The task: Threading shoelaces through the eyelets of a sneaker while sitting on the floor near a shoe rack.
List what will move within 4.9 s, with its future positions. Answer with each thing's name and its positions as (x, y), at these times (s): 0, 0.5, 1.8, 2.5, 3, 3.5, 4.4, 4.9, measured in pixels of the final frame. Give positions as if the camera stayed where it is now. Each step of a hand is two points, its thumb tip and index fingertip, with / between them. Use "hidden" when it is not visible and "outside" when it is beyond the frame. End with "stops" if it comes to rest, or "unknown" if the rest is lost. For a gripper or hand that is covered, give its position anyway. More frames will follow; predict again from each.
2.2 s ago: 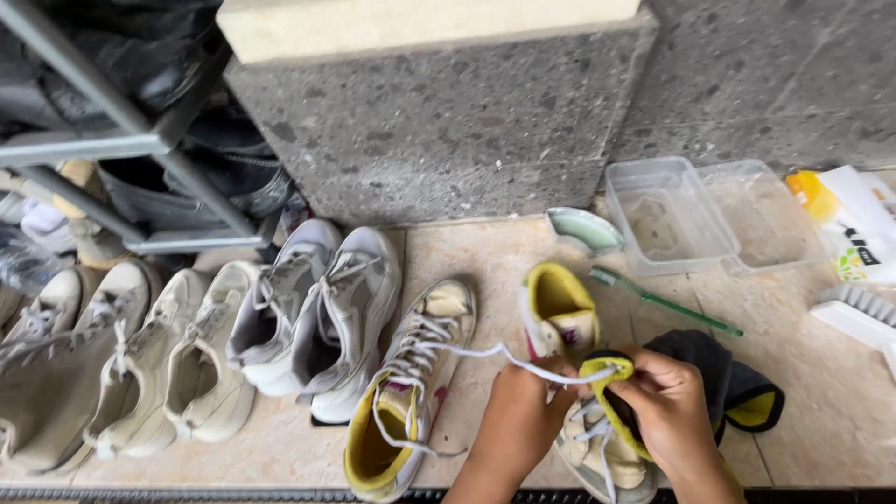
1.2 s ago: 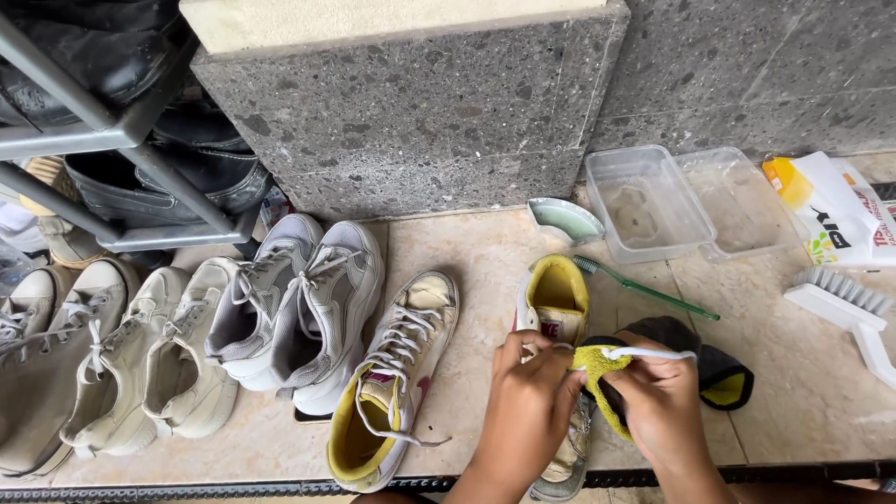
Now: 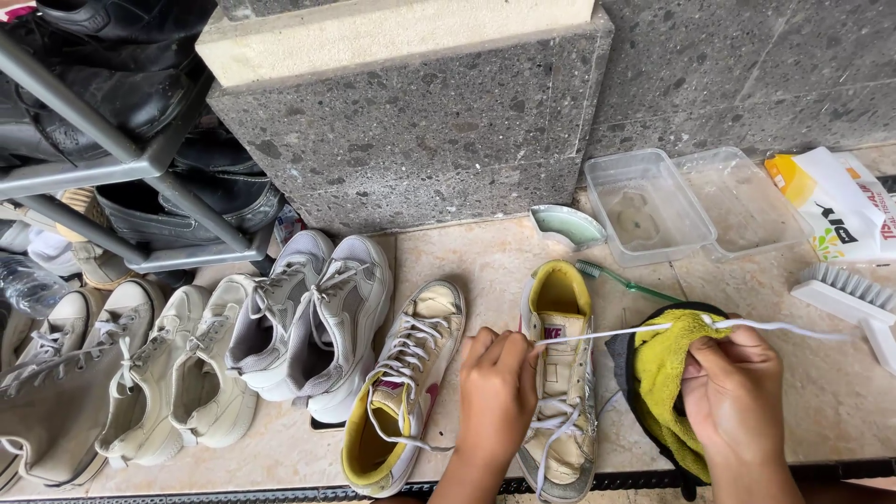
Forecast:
white Nike sneaker with yellow lining: (560, 378) (560, 378) (560, 378) (585, 355) (589, 364) (543, 360) (561, 372) (562, 372)
white shoelace: (623, 332) (620, 315) (552, 409) (598, 373) (608, 380) (564, 391) (542, 375) (546, 378)
yellow and grey cloth: (669, 378) (715, 373) (712, 395) stops
left hand: (537, 345)/(524, 364) (484, 333)/(477, 352) (492, 342)/(496, 320) (460, 331)/(443, 304) (432, 328)/(445, 331) (469, 338)/(471, 308) (520, 379)/(505, 395) (521, 380)/(510, 396)
right hand: (689, 341)/(701, 339) (777, 323)/(803, 344) (622, 377)/(619, 357) (687, 387)/(671, 374) (848, 399)/(865, 395) outside (556, 382)/(549, 366) (551, 376)/(545, 366)

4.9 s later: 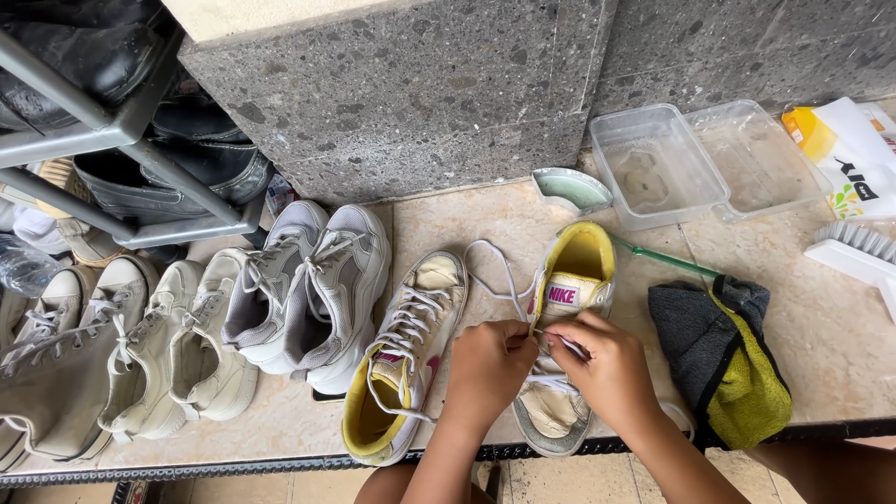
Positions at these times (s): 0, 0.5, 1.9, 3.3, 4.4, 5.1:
white shoelace: (549, 343) (552, 349) (559, 363) (551, 362) stops
left hand: (524, 345)/(512, 362) (532, 326)/(533, 330) (545, 339)/(535, 330) (542, 344)/(535, 336) (525, 340)/(524, 338) (516, 333)/(512, 332)
right hand: (554, 341)/(548, 331) (559, 342)/(554, 331) (575, 345)/(559, 336) (561, 349)/(551, 343) stops

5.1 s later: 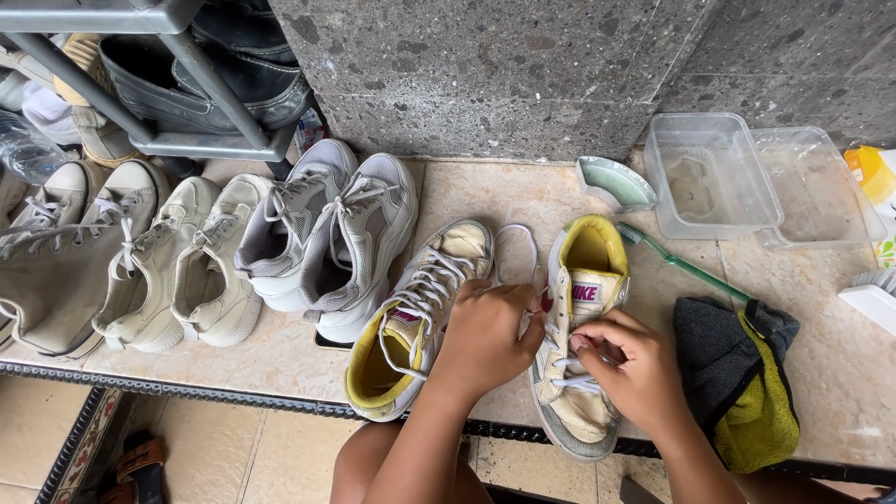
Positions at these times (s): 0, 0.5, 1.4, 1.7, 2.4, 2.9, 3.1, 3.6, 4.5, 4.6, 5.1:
left hand: (540, 317)/(534, 315) (530, 304)/(520, 305) (564, 327)/(536, 286) (538, 312)/(527, 267) (544, 292)/(516, 249) (569, 326)/(540, 344) (563, 322)/(535, 339) (563, 313)/(543, 329) (556, 303)/(540, 304) (578, 322)/(544, 324) (536, 311)/(532, 316)

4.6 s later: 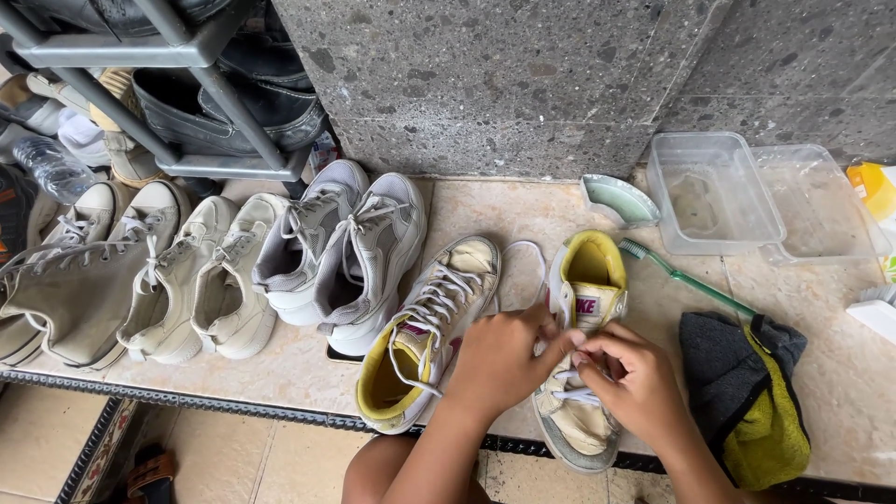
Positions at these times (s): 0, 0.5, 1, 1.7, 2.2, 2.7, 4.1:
white shoelace: (570, 374) (564, 370) (564, 368) (562, 368) (559, 363) (552, 358) (570, 375)
left hand: (582, 337)/(549, 340) (541, 326)/(537, 331) (543, 318)/(546, 322) (567, 346)/(537, 349) (558, 323)/(538, 339) (534, 296)/(511, 315) (548, 343)/(568, 314)
right hand: (579, 363)/(577, 359) (578, 364)/(574, 359) (578, 363)/(574, 357) (575, 362)/(572, 361) (577, 363)/(575, 361) (572, 362)/(567, 361) (585, 378)/(591, 386)

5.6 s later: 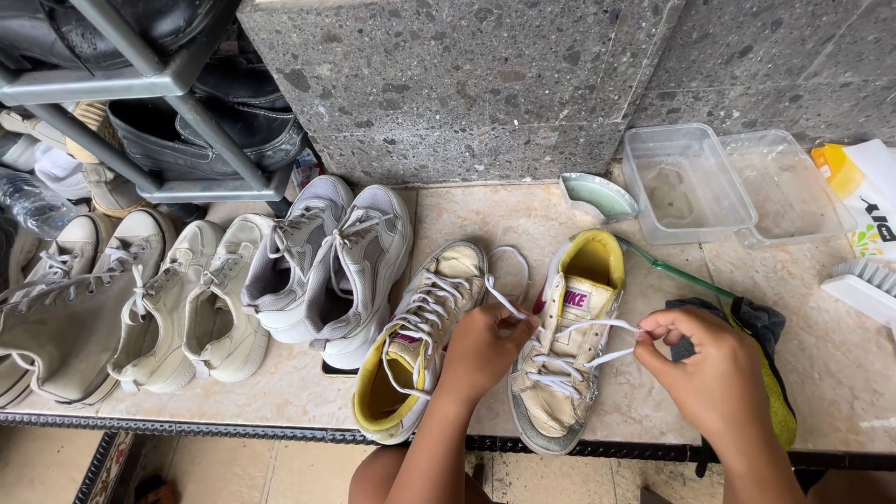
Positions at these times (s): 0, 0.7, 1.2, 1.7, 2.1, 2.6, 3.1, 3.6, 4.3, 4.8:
white Nike sneaker with yellow lining: (567, 343) (560, 326) (572, 339) (575, 347) (579, 349) (577, 349) (574, 346) (575, 345) (586, 340) (586, 340)
white shoelace: (571, 357) (541, 348) (543, 343) (569, 370) (569, 370) (569, 369) (564, 367) (559, 359) (579, 303) (609, 319)
left hand: (536, 322)/(532, 324) (510, 290)/(502, 315) (410, 283)/(419, 291) (525, 320)/(552, 311) (539, 369)/(543, 359) (539, 346)/(543, 337) (549, 324)/(563, 296) (505, 318)/(533, 294) (590, 357)/(611, 359) (553, 331)/(576, 329)
right hand: (646, 343)/(645, 331) (586, 354)/(561, 322) (610, 353)/(588, 352) (602, 341)/(590, 358) (599, 340)/(585, 359) (599, 342)/(585, 357) (592, 342)/(577, 355) (593, 340)/(580, 356) (602, 337)/(586, 333) (668, 311)/(661, 322)

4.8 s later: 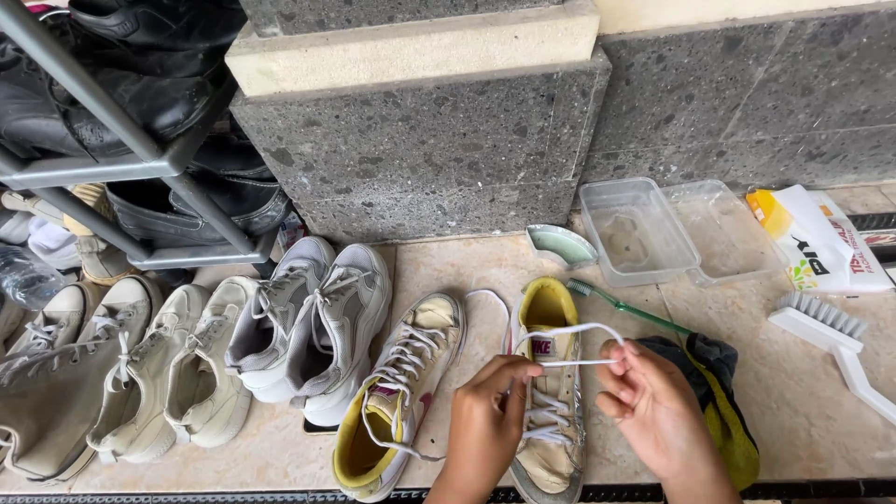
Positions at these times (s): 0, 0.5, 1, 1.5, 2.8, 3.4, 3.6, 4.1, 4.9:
white Nike sneaker with yellow lining: (547, 389) (547, 389) (547, 389) (547, 389) (570, 393) (574, 394) (581, 394) (574, 390) (569, 390)
white shoelace: (574, 363) (591, 346) (618, 343) (539, 391) (562, 412) (568, 417) (578, 423) stops
left hand: (522, 377)/(542, 374) (499, 366)/(515, 364) (491, 363)/(508, 360) (562, 387)/(581, 379) (564, 381)/(564, 383) (574, 392)/(576, 390) (586, 395)/(582, 399) (574, 403)/(595, 403) (575, 403)/(573, 378)
right hand: (628, 352)/(623, 364) (681, 329)/(672, 338) (765, 324)/(757, 327) (556, 397)/(544, 392) (597, 409)/(564, 382) (597, 415)/(564, 381) (598, 406)/(597, 378) (596, 405)/(591, 393) (608, 399)/(598, 397)

